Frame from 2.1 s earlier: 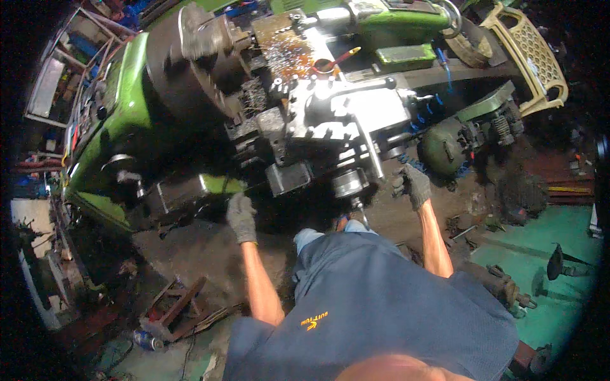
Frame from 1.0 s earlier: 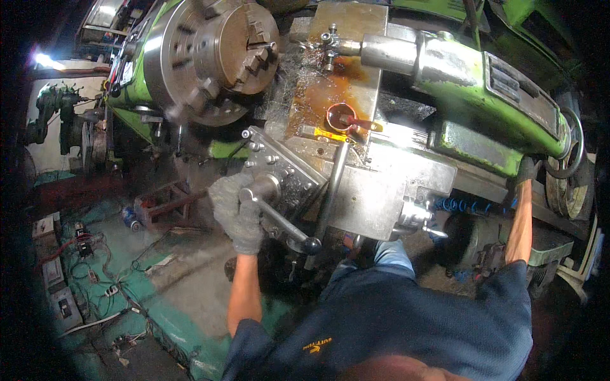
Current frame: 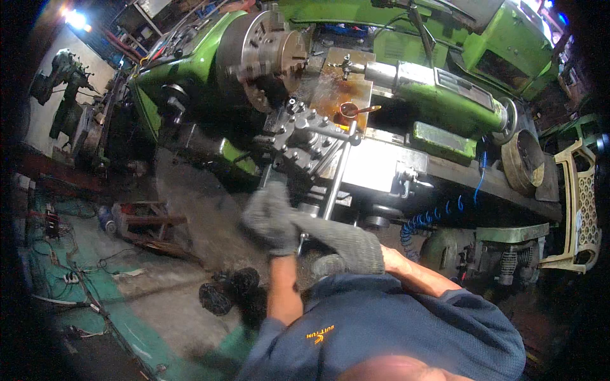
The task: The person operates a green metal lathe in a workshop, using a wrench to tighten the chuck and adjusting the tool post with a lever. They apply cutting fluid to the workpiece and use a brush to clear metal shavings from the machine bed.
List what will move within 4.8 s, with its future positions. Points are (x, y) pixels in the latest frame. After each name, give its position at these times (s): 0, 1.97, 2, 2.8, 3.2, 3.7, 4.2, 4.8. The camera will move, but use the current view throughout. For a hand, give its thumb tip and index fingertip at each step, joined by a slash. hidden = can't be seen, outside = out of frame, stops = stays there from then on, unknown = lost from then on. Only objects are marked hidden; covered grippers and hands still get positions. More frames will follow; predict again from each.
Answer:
left hand: (270, 190)/(281, 197) (277, 300)/(272, 299) (278, 302)/(273, 300) (286, 303)/(270, 300) (284, 302)/(272, 301) (279, 303)/(274, 302) (274, 299)/(270, 297) (285, 306)/(274, 303)
right hand: (319, 253)/(308, 224) (406, 318)/(394, 287) (407, 318)/(394, 287) (402, 318)/(391, 286) (403, 317)/(392, 287) (405, 319)/(392, 292) (407, 317)/(393, 291) (399, 315)/(388, 287)

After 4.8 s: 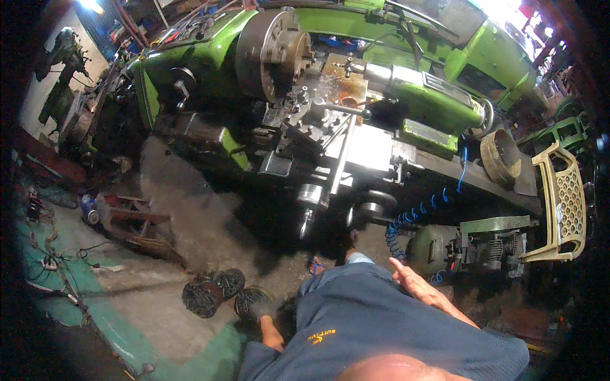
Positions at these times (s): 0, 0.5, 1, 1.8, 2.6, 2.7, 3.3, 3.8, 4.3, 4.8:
left hand: (276, 302)/(263, 299) (276, 304)/(264, 304) (275, 305)/(260, 305) (237, 262)/(226, 264) (215, 176)/(217, 185) (213, 178)/(218, 188) (213, 189)/(219, 199) (216, 189)/(218, 200) (234, 203)/(235, 206) (233, 207)/(233, 210)
right hand: (411, 279)/(393, 261) (400, 286)/(392, 264) (405, 277)/(389, 258) (399, 231)/(373, 221) (271, 192)/(254, 188) (264, 199)/(254, 190) (246, 212)/(238, 200) (246, 206)/(244, 204) (237, 204)/(239, 198) (243, 210)/(246, 198)

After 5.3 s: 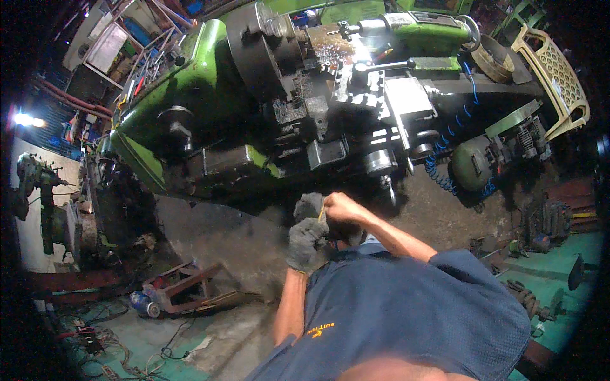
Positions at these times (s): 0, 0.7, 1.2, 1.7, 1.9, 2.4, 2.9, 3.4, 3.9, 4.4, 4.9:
red-handled brush: (382, 55) (382, 55) (382, 55) (382, 55) (382, 55) (373, 60) (372, 54) (378, 49) (380, 51) (337, 26) (345, 28)
left hand: (322, 223)/(324, 229) (382, 217)/(374, 215) (443, 188)/(437, 183) (452, 117)/(449, 111) (407, 79)/(398, 66) (351, 94)/(346, 76) (352, 92)/(347, 75) (354, 91)/(349, 75) (356, 91)/(349, 75) (357, 93)/(347, 76) (356, 96)/(346, 79)
right hand: (324, 214)/(321, 214) (357, 166)/(346, 154) (422, 125)/(410, 117) (435, 63)/(419, 61) (399, 61)/(396, 64) (370, 60)/(367, 62) (373, 63)/(369, 62) (379, 49)/(373, 49) (385, 42)/(381, 40) (347, 24)/(343, 23) (347, 26)/(347, 25)

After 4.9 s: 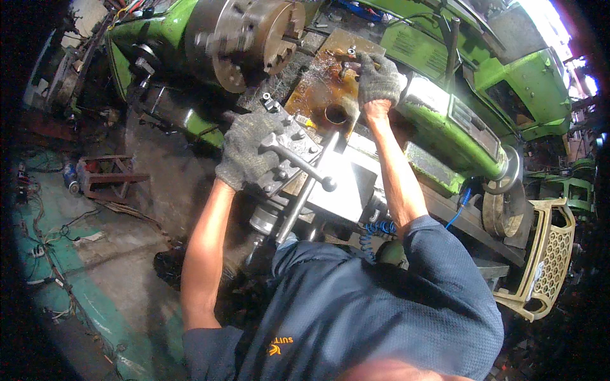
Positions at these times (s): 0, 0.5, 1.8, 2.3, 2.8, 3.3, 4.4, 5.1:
red-handled brush: (353, 60) (349, 58) (311, 45) (315, 44) (308, 48) (360, 105) stops
green lathe tailstock: (453, 127) (453, 127) (453, 127) (453, 127) (453, 127) (453, 127) (453, 127) (431, 137)
left hand: (275, 154)/(279, 128) (274, 153)/(278, 131) (274, 158)/(279, 133) (275, 157)/(279, 132) (275, 156)/(279, 131) (280, 146)/(283, 123) (272, 143)/(279, 119) (270, 149)/(259, 132)
right hand: (360, 59)/(363, 57) (354, 61)/(352, 52) (335, 66)/(330, 48) (336, 65)/(328, 47) (330, 57)/(324, 45) (370, 104)/(369, 98) (434, 222)/(431, 210) (453, 180)/(452, 181)

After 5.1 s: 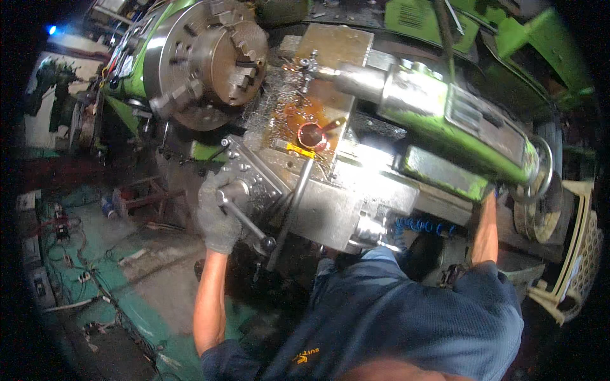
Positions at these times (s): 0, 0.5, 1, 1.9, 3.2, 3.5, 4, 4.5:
green lathe tailstock: (457, 122) (481, 138) (478, 128) (457, 103) (452, 116) stops
thin bent lathe control lever: (211, 161) (211, 161) (211, 161) (211, 161) (211, 161) (215, 159) (221, 152) (222, 152)
left hand: (239, 197)/(226, 181) (259, 210)/(237, 194) (250, 205)/(238, 197) (244, 198)/(238, 194) (221, 210)/(211, 188) (214, 174)/(219, 173) (217, 153)/(221, 154) (219, 157)/(219, 160)
right hand: (487, 171)/(486, 173) (494, 184)/(492, 186) (492, 190)/(492, 192) (488, 176)/(489, 177) (297, 210)/(315, 208) (304, 222)/(313, 215) (302, 214)/(313, 209) (300, 217)/(310, 215)

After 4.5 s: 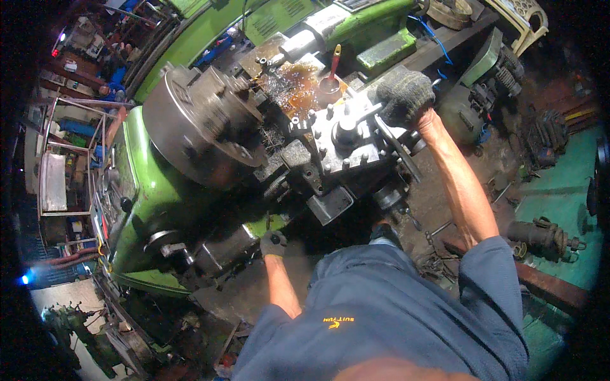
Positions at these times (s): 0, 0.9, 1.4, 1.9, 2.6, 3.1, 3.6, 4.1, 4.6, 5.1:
thin bent lathe control lever: (268, 222) (267, 225) (268, 224) (267, 224) (268, 224) (268, 223) (268, 223) (269, 224) (282, 234) (286, 232)
left hand: (269, 229)/(272, 232) (270, 230)/(273, 232) (269, 230)/(272, 232) (270, 230)/(273, 232) (270, 230)/(273, 232) (271, 229)/(274, 233) (274, 230)/(274, 232) (275, 231)/(276, 233) (305, 243)/(303, 246) (305, 239)/(304, 241)
right hand: (382, 106)/(384, 97) (382, 106)/(384, 95) (381, 105)/(386, 95) (382, 106)/(385, 95) (383, 107)/(383, 96) (384, 104)/(384, 95) (388, 100)/(388, 95) (387, 100)/(388, 96) (384, 98)/(393, 99) (385, 97)/(400, 99)

